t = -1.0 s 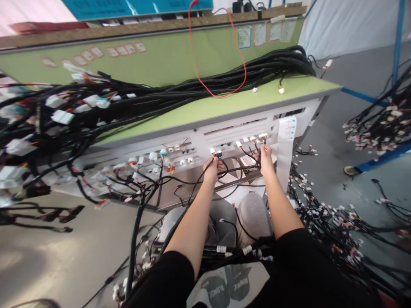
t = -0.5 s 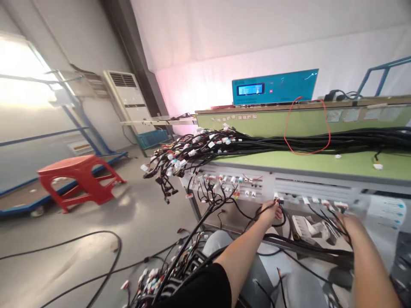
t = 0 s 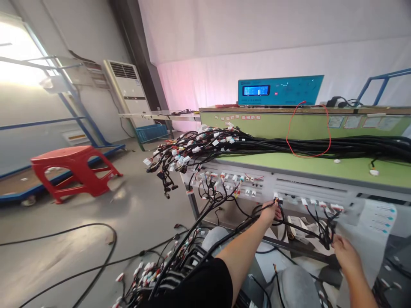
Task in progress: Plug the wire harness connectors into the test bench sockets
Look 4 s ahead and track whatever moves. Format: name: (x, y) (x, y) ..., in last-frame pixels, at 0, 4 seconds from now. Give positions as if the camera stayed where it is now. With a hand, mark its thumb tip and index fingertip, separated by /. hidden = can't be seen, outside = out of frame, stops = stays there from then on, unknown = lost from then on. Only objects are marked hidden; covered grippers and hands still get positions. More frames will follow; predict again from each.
black wire harness with white connectors: (254, 218) (220, 203)
left hand: (279, 199)/(279, 207) (206, 173)/(202, 179)
right hand: (334, 239)/(333, 240) (235, 188)/(236, 190)

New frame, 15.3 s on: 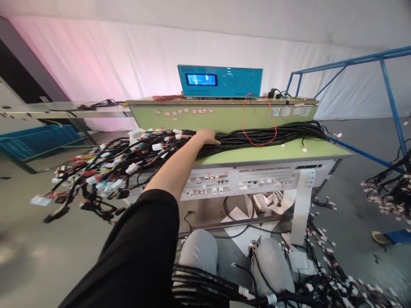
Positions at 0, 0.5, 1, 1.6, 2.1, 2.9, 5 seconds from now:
black wire harness with white connectors: (212, 138) (223, 131) (247, 203) (189, 170) (194, 160) (195, 158) hidden
black wire harness with white connectors: hidden hidden hidden hidden (232, 135) (217, 108) (299, 106)
left hand: (219, 143)/(214, 138) (228, 129)/(222, 129) (262, 209)/(250, 207) (196, 172)/(189, 166) (198, 162)/(196, 161) (197, 162)/(196, 158) (201, 149)/(204, 138)

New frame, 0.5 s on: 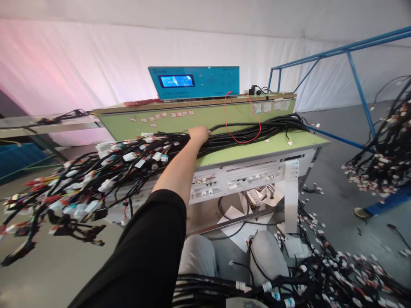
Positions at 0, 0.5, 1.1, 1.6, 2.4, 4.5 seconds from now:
black wire harness with white connectors: (205, 133) (232, 203) (168, 178) (177, 166) (177, 164) hidden
black wire harness with white connectors: hidden hidden hidden (216, 135) (195, 110) (264, 102)
left hand: (210, 130)/(205, 131) (247, 207)/(236, 205) (175, 179)/(168, 173) (182, 167)/(179, 167) (180, 168)/(180, 163) (184, 153)/(186, 142)

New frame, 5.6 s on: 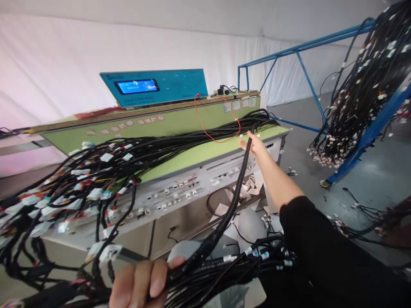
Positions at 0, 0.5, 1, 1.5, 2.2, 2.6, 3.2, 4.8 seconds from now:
black wire harness with white connectors: (209, 246) (205, 242) (181, 269) (152, 303) (163, 269) (170, 272) (188, 273) (188, 289)
right hand: (248, 131)/(248, 137) (287, 92)/(285, 106) (203, 219)/(204, 214) (128, 242)/(141, 238) (173, 278)/(168, 266) (168, 282)/(167, 267) (181, 270)/(186, 259) (140, 256)/(134, 255)

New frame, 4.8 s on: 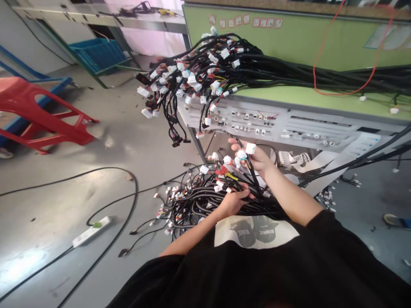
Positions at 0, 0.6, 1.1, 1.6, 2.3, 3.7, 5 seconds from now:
black wire harness with white connectors: (252, 187) (262, 193) (254, 189) (255, 186) (254, 184) (264, 174) (255, 154)
left hand: (251, 191)/(249, 190) (246, 193)/(243, 193) (247, 191)/(243, 190) (249, 187)/(247, 188) (248, 186)/(245, 186) (250, 181)/(249, 185) (250, 132)/(248, 132)
right hand: (238, 146)/(231, 143) (376, 119)/(358, 124) (297, 141)/(289, 145) (285, 139)/(281, 145) (285, 138)/(283, 143) (258, 157)/(262, 154) (253, 138)/(254, 139)

